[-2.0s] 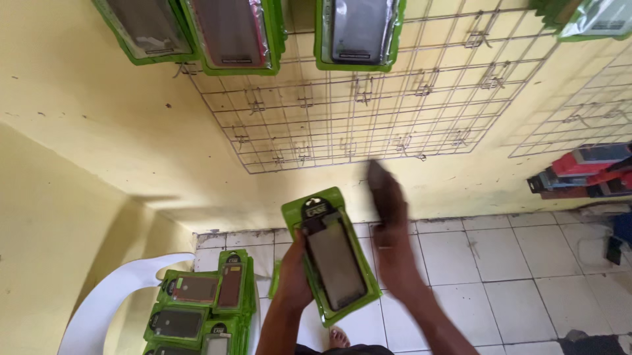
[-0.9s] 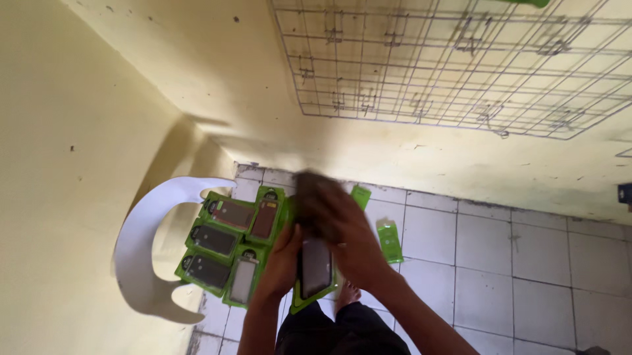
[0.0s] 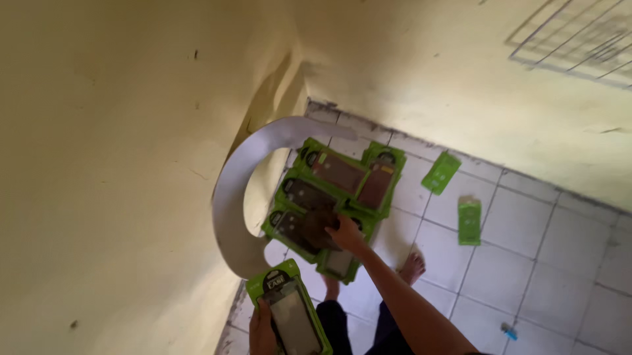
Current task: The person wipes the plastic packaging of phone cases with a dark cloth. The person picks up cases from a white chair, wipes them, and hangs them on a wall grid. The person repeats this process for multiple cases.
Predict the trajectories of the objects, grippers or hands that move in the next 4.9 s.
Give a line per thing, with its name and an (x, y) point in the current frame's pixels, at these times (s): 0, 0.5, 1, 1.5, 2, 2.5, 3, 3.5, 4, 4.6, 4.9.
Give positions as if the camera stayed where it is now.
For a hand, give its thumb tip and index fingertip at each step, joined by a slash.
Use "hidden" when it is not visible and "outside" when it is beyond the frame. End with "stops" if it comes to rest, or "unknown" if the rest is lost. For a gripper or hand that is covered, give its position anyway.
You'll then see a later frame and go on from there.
dark brown cloth: (319, 227) (305, 213) (305, 213) (305, 213) (305, 213) (305, 213) (305, 213) (305, 213) (305, 213) (317, 205) (342, 203)
black-rimmed gray phone case in green packaging: (290, 316) (303, 300) (444, 248) (592, 147) outside outside outside outside stops
left hand: (261, 298)/(273, 292) (279, 278)/(289, 276) (458, 232)/(452, 225) outside unknown
right hand: (325, 227)/(334, 215) (360, 241)/(364, 227) (563, 322)/(631, 268) outside unknown

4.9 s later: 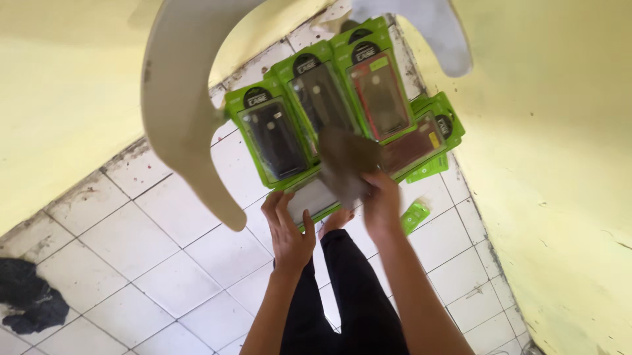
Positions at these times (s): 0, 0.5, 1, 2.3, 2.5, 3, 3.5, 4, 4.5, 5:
dark brown cloth: (348, 163) (463, 245) (438, 250) hidden outside hidden hidden hidden hidden (435, 302)
red-rimmed phone case in green packaging: (377, 91) (377, 91) (394, 85) hidden hidden hidden hidden hidden hidden outside
left hand: (306, 209)/(292, 189) (405, 117)/(363, 104) (399, 110)/(352, 93) unknown
right hand: (369, 175)/(364, 166) (460, 262)/(464, 250) (440, 271)/(448, 261) unknown

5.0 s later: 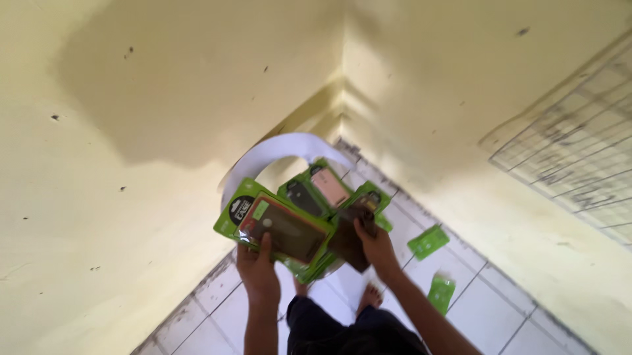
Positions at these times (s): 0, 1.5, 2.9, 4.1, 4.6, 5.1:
dark brown cloth: (351, 237) (311, 221) stops
red-rimmed phone case in green packaging: (276, 227) (403, 260) outside outside outside outside
left hand: (268, 240)/(257, 227) (394, 251)/(396, 237) outside outside (395, 168)/(386, 145) (329, 259)/(315, 248)
right hand: (355, 227)/(356, 230) (447, 269)/(456, 248) outside outside (443, 191)/(450, 165) (352, 228)/(352, 223)

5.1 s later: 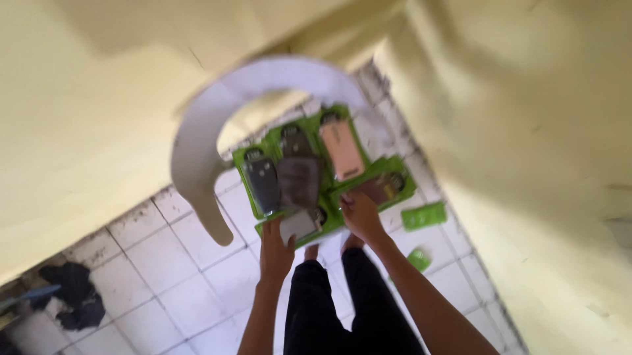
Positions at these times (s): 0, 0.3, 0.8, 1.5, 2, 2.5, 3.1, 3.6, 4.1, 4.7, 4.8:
dark brown cloth: (299, 181) (299, 181) (329, 175) hidden hidden hidden hidden hidden hidden outside (289, 319)
clear phone case in green packaging: (296, 226) (296, 226) (301, 217) (286, 301) (273, 323) (317, 336) outside outside outside (95, 262) (153, 275)
left hand: (292, 235)/(277, 214) (312, 225)/(292, 200) (308, 229)/(297, 195) outside/(310, 313) outside/(290, 330) outside outside outside outside outside (16, 326)/(76, 270)
right hand: (340, 202)/(343, 193) (316, 189)/(328, 175) (367, 201)/(361, 188) outside/(549, 306) outside outside unknown

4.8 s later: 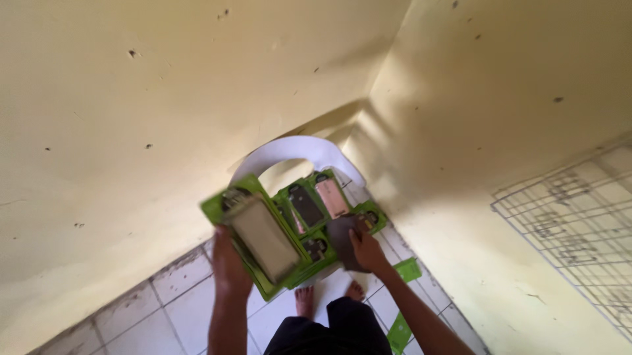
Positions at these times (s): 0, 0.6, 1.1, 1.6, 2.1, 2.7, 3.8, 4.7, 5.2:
dark brown cloth: (347, 242) (340, 229) hidden hidden hidden hidden (309, 231) (360, 310) (391, 247)
clear phone case in green packaging: (257, 237) (298, 300) (410, 251) outside hidden outside hidden hidden hidden
black phone case in green packaging: (304, 205) (304, 205) (304, 205) (304, 205) (304, 205) (304, 205) (304, 205) (309, 184) (328, 230)
left hand: (216, 228)/(233, 213) (277, 289)/(288, 287) (381, 220)/(383, 218) outside outside outside (298, 245)/(291, 233) (309, 211)/(287, 202) (313, 262)/(314, 246)
right hand: (347, 232)/(355, 223) (349, 238)/(355, 230) (459, 267)/(461, 250) outside outside outside (323, 237)/(330, 232) (370, 318)/(369, 310) (382, 259)/(392, 246)

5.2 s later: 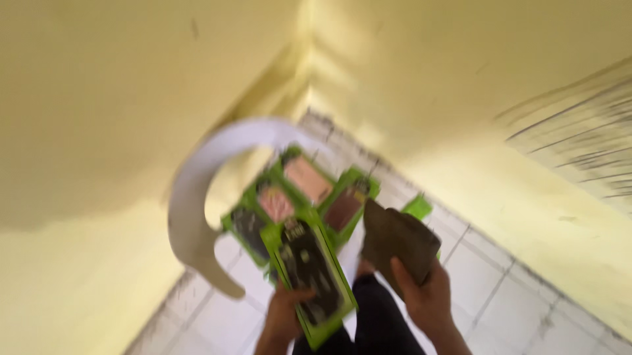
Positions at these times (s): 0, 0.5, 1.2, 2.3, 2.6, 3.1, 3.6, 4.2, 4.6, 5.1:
dark brown cloth: (399, 245) outside outside outside outside outside (301, 253) hidden hidden hidden
black phone case in green packaging: (310, 276) (318, 290) outside outside (270, 289) (238, 311) (220, 349) (300, 289) (598, 339) hidden
left hand: (308, 286)/(303, 262) (256, 323)/(314, 283) outside/(394, 329) (302, 348)/(350, 293) (214, 286)/(263, 248) (207, 303)/(201, 284) (202, 349)/(196, 337) (293, 282)/(290, 270) (601, 329)/(578, 234) unknown
right hand: (393, 266)/(400, 243) outside outside outside/(350, 336) outside outside/(251, 340) (301, 243)/(301, 238) (375, 255)/(370, 239) outside unknown

